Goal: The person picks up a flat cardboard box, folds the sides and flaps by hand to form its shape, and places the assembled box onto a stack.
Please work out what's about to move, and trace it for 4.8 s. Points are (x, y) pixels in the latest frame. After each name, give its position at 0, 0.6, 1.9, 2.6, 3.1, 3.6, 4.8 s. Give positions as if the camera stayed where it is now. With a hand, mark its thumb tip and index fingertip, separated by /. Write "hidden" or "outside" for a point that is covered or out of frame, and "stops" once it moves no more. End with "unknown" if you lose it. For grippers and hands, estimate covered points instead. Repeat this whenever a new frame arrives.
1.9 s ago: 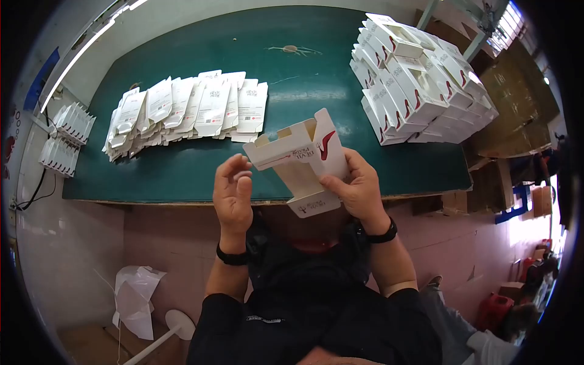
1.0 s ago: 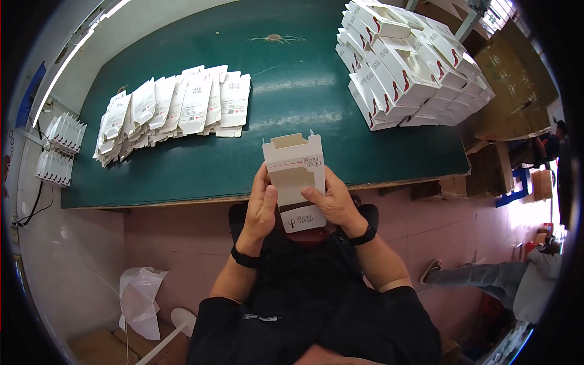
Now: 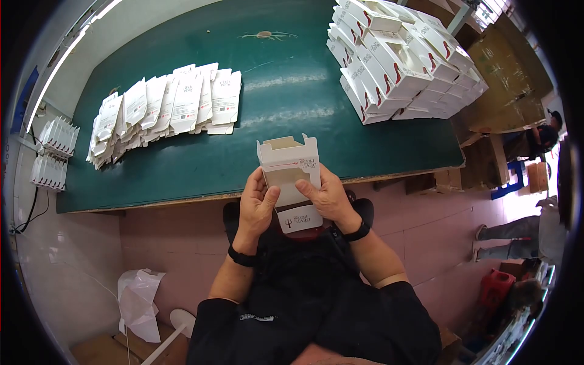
white cardboard box with window: (291, 182) (293, 182) (281, 188) (293, 190) (298, 194) (298, 198) (297, 203)
left hand: (276, 187)/(268, 164) (277, 188)/(271, 165) (270, 187)/(263, 162) (279, 198)/(259, 161) (286, 208)/(272, 176) (286, 207)/(267, 176) (283, 202)/(286, 183)
right hand: (298, 182)/(296, 165) (301, 178)/(299, 162) (303, 185)/(304, 153) (305, 185)/(310, 149) (307, 184)/(316, 157) (308, 185)/(315, 158) (311, 185)/(309, 179)

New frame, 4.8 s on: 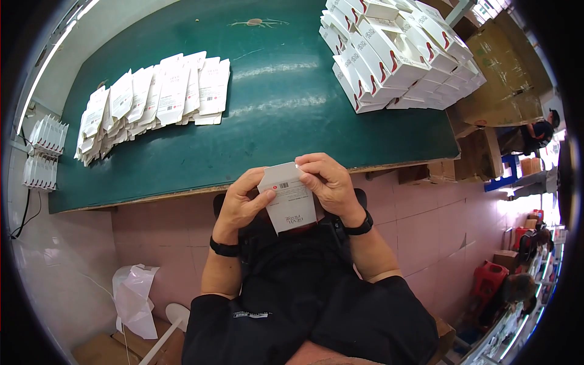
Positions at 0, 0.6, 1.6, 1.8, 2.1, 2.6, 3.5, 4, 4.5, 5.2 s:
white cardboard box with window: (287, 196) (284, 196) (285, 195) (287, 196) (286, 196) (286, 200) (284, 194) (291, 179) (279, 175) (392, 28)
left hand: (273, 194)/(276, 175) (270, 189)/(269, 168) (277, 188)/(271, 168) (279, 191)/(272, 175) (281, 192)/(272, 179) (279, 196)/(272, 183) (274, 191)/(265, 164) (281, 199)/(271, 163) (261, 192)/(267, 165) (254, 173)/(241, 151)
right hand: (302, 177)/(301, 171) (295, 182)/(292, 164) (296, 186)/(295, 171) (295, 187)/(296, 173) (295, 187)/(296, 175) (295, 191)/(296, 182) (295, 190)/(297, 168) (311, 172)/(313, 148) (319, 209)/(317, 153) (410, 79)/(440, 63)

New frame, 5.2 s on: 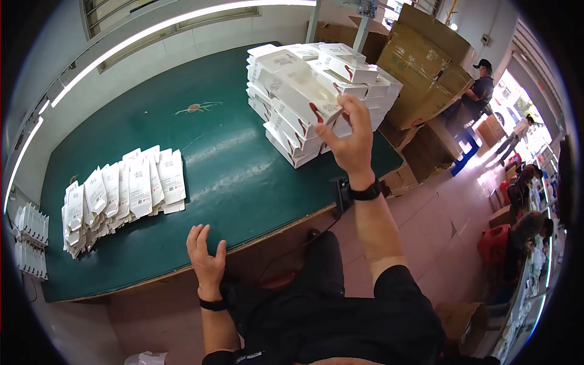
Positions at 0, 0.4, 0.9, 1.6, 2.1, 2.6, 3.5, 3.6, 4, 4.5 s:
white cardboard box with window: (297, 86) (314, 80) (314, 87) stops
left hand: (221, 244)/(206, 228) (224, 246)/(211, 232) (226, 247)/(213, 231) (212, 243)/(200, 226) (165, 227)/(153, 214) (160, 225)/(146, 213) (93, 215)/(80, 213) (89, 225)/(77, 222) (84, 224)/(76, 218) (77, 223)/(76, 224)
right hand: (314, 129)/(337, 102) (313, 107)/(338, 89) (309, 108)/(334, 89) (258, 230)/(260, 213) (260, 230)/(263, 215) (257, 227)/(257, 214) stops

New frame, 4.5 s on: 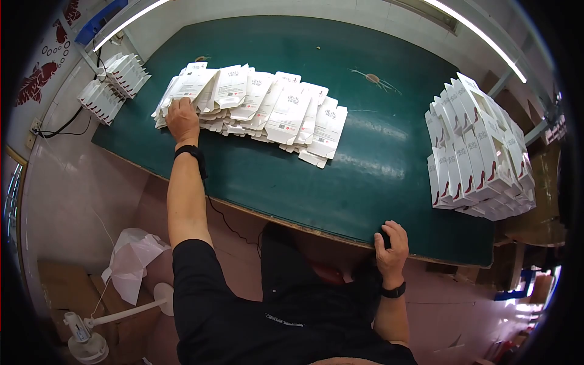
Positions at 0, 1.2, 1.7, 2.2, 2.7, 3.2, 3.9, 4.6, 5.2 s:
white cardboard box with window: (192, 86) (339, 234) (340, 223) (344, 228) (346, 232) (350, 238) (353, 246) (352, 252) (351, 255)
left hand: (189, 102)/(187, 102) (316, 225)/(319, 228) (338, 240)/(340, 215) (351, 247)/(334, 208) (341, 245)/(337, 214) (344, 245)/(339, 217) (347, 257)/(341, 220) (342, 269)/(351, 226) (344, 269)/(347, 235)

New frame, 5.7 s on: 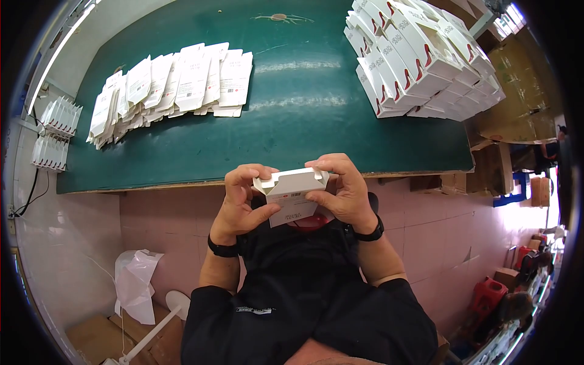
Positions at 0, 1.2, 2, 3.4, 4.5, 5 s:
white cardboard box with window: (294, 195) (291, 200) (290, 204) (293, 209) (292, 204) (292, 204)
left hand: (279, 210)/(256, 171) (280, 207)/(264, 166) (277, 211)/(264, 179) (283, 209)/(285, 182) (278, 200)/(273, 175) (283, 207)/(280, 187)
right hand: (307, 198)/(315, 167) (307, 197)/(312, 167) (306, 202)/(311, 172) (304, 202)/(304, 188) (304, 195)/(305, 176) (303, 198)/(305, 184)

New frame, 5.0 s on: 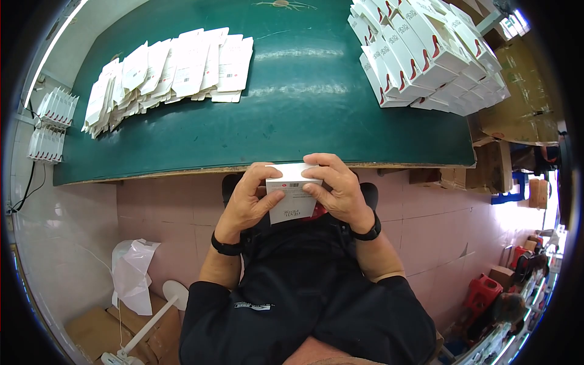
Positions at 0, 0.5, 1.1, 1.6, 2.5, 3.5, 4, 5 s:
white cardboard box with window: (292, 193) (295, 192) (295, 190) (295, 190) (291, 177) outside (435, 1) outside
left hand: (282, 196)/(279, 175) (285, 197)/(281, 176) (284, 193)/(279, 170) (280, 190)/(267, 149) (281, 197)/(287, 169) (249, 162)/(235, 145) (253, 164)/(236, 143) (159, 96)/(143, 86)
right hand: (304, 187)/(306, 172) (304, 187)/(308, 171) (307, 184)/(313, 166) (310, 183)/(313, 161) (328, 214)/(332, 156) (452, 25)/(472, 19) (438, 19)/(460, 14) (307, 153)/(313, 136)

